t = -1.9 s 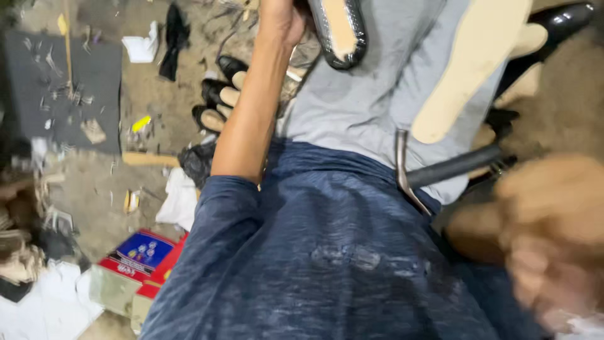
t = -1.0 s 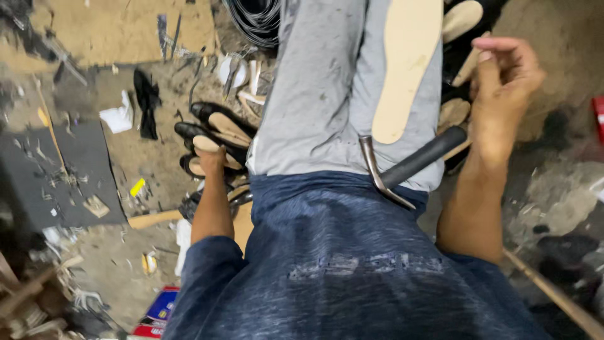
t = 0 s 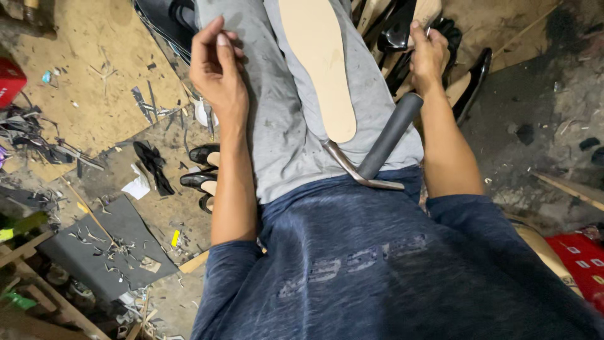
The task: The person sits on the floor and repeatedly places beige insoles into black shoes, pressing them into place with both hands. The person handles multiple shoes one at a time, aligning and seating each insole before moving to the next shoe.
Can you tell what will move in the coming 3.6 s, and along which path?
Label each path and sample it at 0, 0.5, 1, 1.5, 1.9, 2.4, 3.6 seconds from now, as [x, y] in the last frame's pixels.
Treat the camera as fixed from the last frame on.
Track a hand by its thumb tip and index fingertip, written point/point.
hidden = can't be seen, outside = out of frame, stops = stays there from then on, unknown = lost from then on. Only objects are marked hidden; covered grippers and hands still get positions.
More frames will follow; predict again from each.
black patent shoe: [412, 21] outside [237, 47] [212, 60] [192, 84] [198, 85] [190, 77]
beige insole: [319, 61] [319, 61] [324, 59] [307, 53] [250, 81] [227, 103] [195, 77]
thin silver marking pen: [428, 32] hidden hidden hidden hidden hidden [275, 101]
left hand: [223, 39]/[220, 21] [240, 31]/[237, 8] [179, 23]/outside [194, 53]/[170, 22] [141, 73]/[142, 19] [193, 60]/[157, 24] [138, 34]/[133, 32]
right hand: [417, 24]/[415, 38] [474, 40]/[478, 44] [324, 64]/[341, 39] [316, 53]/[317, 45] [278, 84]/[284, 90] [260, 92]/[270, 96] [252, 117]/[252, 76]

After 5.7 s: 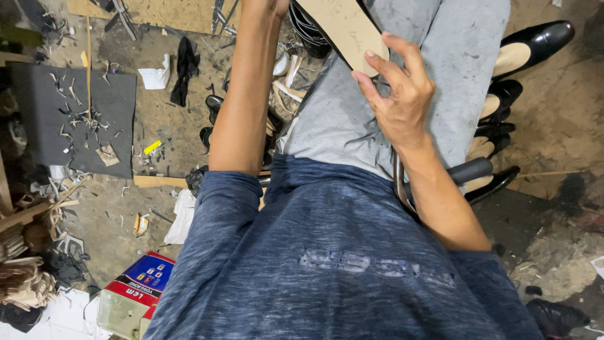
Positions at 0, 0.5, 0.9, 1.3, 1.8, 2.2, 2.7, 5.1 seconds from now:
black patent shoe: hidden hidden outside [418, 47] [416, 53] [416, 54] [402, 59] [419, 37]
beige insole: [347, 28] [348, 26] [374, 4] [422, 49] [419, 54] [419, 52] [416, 52] [432, 43]
thin silver marking pen: hidden hidden hidden [401, 118] [413, 96] hidden hidden hidden
right hand: [356, 75]/[370, 55] [357, 77]/[371, 58] [378, 89]/[388, 81] [386, 122]/[431, 58] [388, 112]/[440, 36] [386, 112]/[440, 44] [508, 4]/[486, 11] unknown

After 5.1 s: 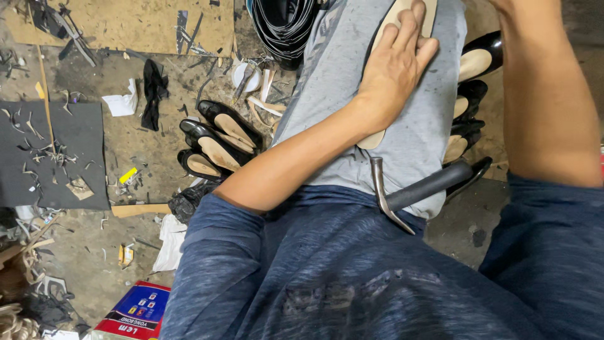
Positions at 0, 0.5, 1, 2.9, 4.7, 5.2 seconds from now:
black patent shoe: [382, 61] [389, 68] [388, 74] [380, 97] hidden [335, 76]
beige insole: [394, 66] [394, 68] [392, 74] hidden [432, 90] [432, 90]
thin silver marking pen: hidden hidden hidden hidden [372, 129] [356, 112]
left hand: [402, 62]/[416, 36] [400, 63]/[419, 34] [397, 67]/[418, 37] [382, 93]/[395, 76] unknown

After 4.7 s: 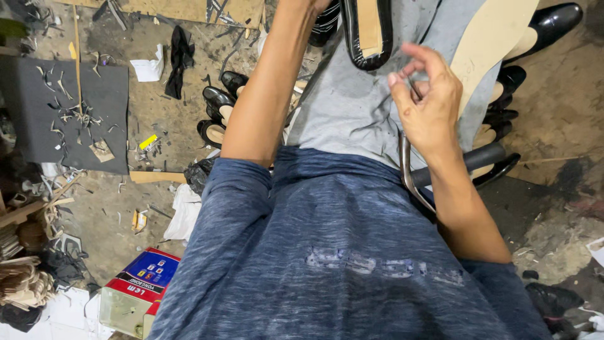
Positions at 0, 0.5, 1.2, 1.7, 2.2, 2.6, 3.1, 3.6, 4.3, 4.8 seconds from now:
black patent shoe: hidden [379, 26] [319, 56] [206, 138] [228, 137] hidden hidden hidden hidden hidden
black patent shoe: [494, 171] [494, 171] [494, 171] [494, 171] [494, 171] [494, 171] [494, 171] [497, 175] [476, 187] [481, 185]
thin silver marking pen: [413, 90] [397, 70] hidden hidden hidden [471, 173] [473, 173] hidden hidden hidden
right hand: [392, 78]/[405, 49] [371, 71]/[407, 20] [379, 58]/[368, 49] [568, 74]/[561, 73] [545, 123]/[547, 118] [466, 166]/[465, 163] [475, 163]/[481, 164] [485, 182]/[507, 179] [453, 170]/[449, 180] [483, 169]/[466, 171]

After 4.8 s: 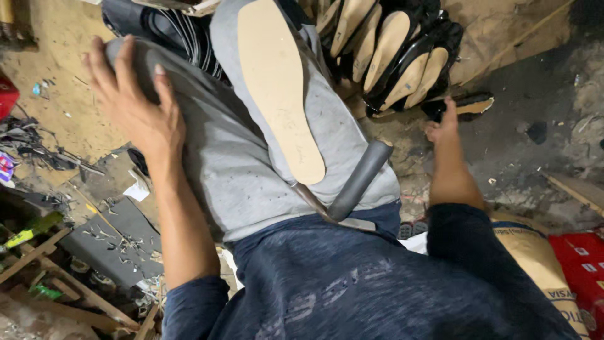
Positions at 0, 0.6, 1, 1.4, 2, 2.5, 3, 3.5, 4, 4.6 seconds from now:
black patent shoe: [458, 106] [397, 48] [158, 129] [235, 150] [114, 131] [56, 181] [68, 174] [67, 176] [58, 170] [59, 164]
beige insole: [279, 90] [279, 90] [274, 96] [290, 73] [216, 108] [141, 159] [141, 157] [137, 157] [118, 153] [117, 148]
left hand: [158, 71]/[130, 42] [207, 92]/[182, 43] [149, 114]/[142, 90] [223, 135]/[213, 96] [107, 120]/[56, 67] [14, 159]/outside [51, 144]/[1, 95] [42, 143]/[9, 103] [24, 140]/outside [16, 134]/outside
right hand: [450, 90]/[437, 98] [379, 124]/[401, 86] [268, 110]/[288, 65] [294, 73]/[292, 65] [236, 122]/[234, 120] [188, 140]/[196, 136] [181, 144]/[191, 139] [178, 143]/[187, 138] [161, 140]/[170, 136] [157, 136]/[166, 131]

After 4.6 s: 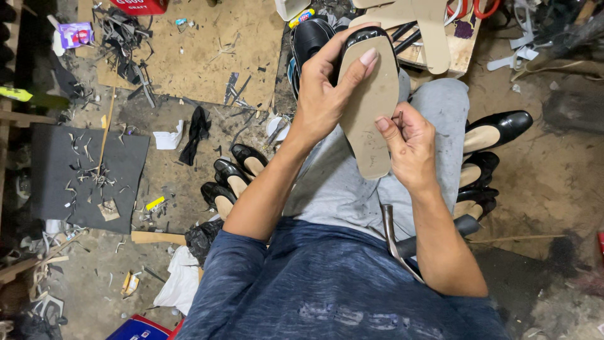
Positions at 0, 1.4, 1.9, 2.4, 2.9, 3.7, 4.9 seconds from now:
black patent shoe: [359, 87] hidden [341, 90] [360, 109] [357, 109] [398, 153] [396, 146]
beige insole: [369, 106] [343, 80] [344, 92] [364, 111] [361, 111] [404, 156] [400, 144]
right hand: [378, 118]/[376, 121] [353, 147]/[367, 129] [356, 157]/[370, 142] [367, 178]/[383, 164] [365, 179]/[381, 163] [371, 201]/[409, 153] [422, 162]/[429, 135]

